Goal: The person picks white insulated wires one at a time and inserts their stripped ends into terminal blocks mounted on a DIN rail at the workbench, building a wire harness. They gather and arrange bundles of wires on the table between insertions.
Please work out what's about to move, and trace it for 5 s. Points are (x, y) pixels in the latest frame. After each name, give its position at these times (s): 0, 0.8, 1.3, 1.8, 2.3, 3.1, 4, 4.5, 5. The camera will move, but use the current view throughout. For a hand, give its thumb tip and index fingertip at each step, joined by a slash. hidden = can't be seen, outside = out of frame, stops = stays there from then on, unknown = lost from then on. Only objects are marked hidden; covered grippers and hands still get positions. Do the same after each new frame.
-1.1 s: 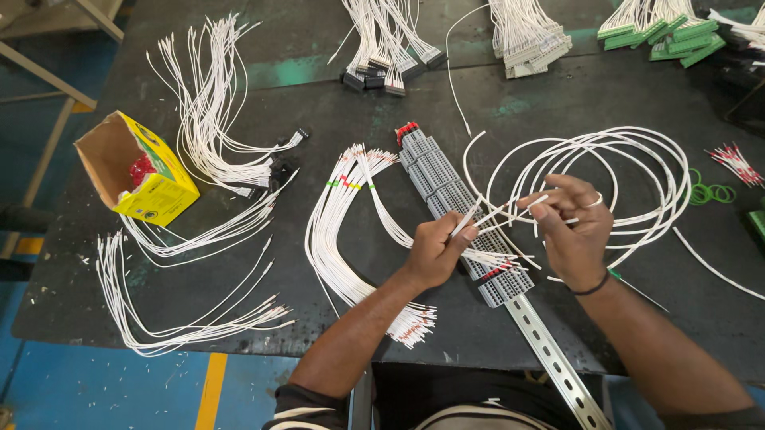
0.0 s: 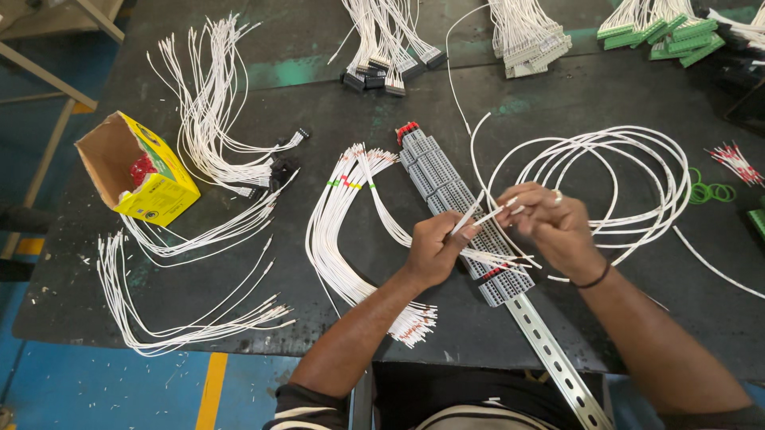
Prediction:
short length of white sleeve tubing: (478, 176) (474, 189) (472, 192) (471, 189) (479, 179) (499, 197) (491, 209) (494, 218) (495, 220)
right hand: (511, 226)/(503, 215) (539, 208)/(535, 200) (530, 217)/(526, 206) (493, 236)/(484, 228) (528, 208)/(525, 199) (540, 205)/(548, 191) (516, 221)/(529, 197) (497, 239)/(497, 227) (507, 251)/(507, 244)

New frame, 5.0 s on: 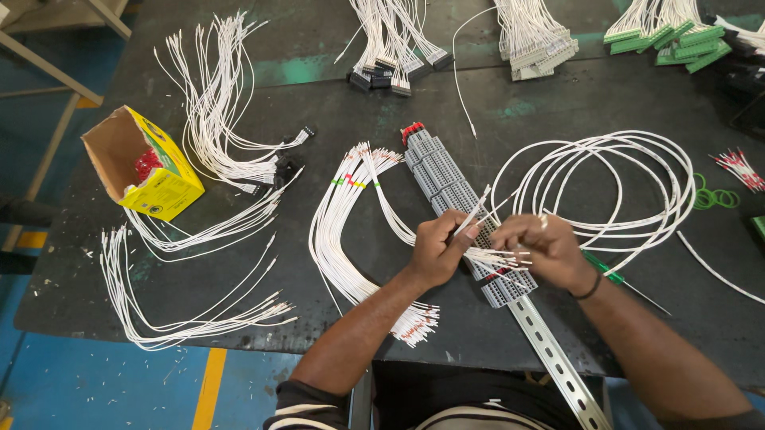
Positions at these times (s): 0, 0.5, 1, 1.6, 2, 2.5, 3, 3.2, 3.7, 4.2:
short length of white sleeve tubing: (498, 220) (497, 204) (508, 210) (502, 214) (498, 216) (504, 206) (504, 200) (505, 201) (505, 195) (502, 189)
right hand: (510, 252)/(510, 244) (532, 212)/(527, 201) (552, 199)/(548, 193) (499, 236)/(494, 231) (520, 219)/(515, 203) (538, 206)/(539, 200) (544, 204)/(550, 192) (547, 206)/(557, 188) stops

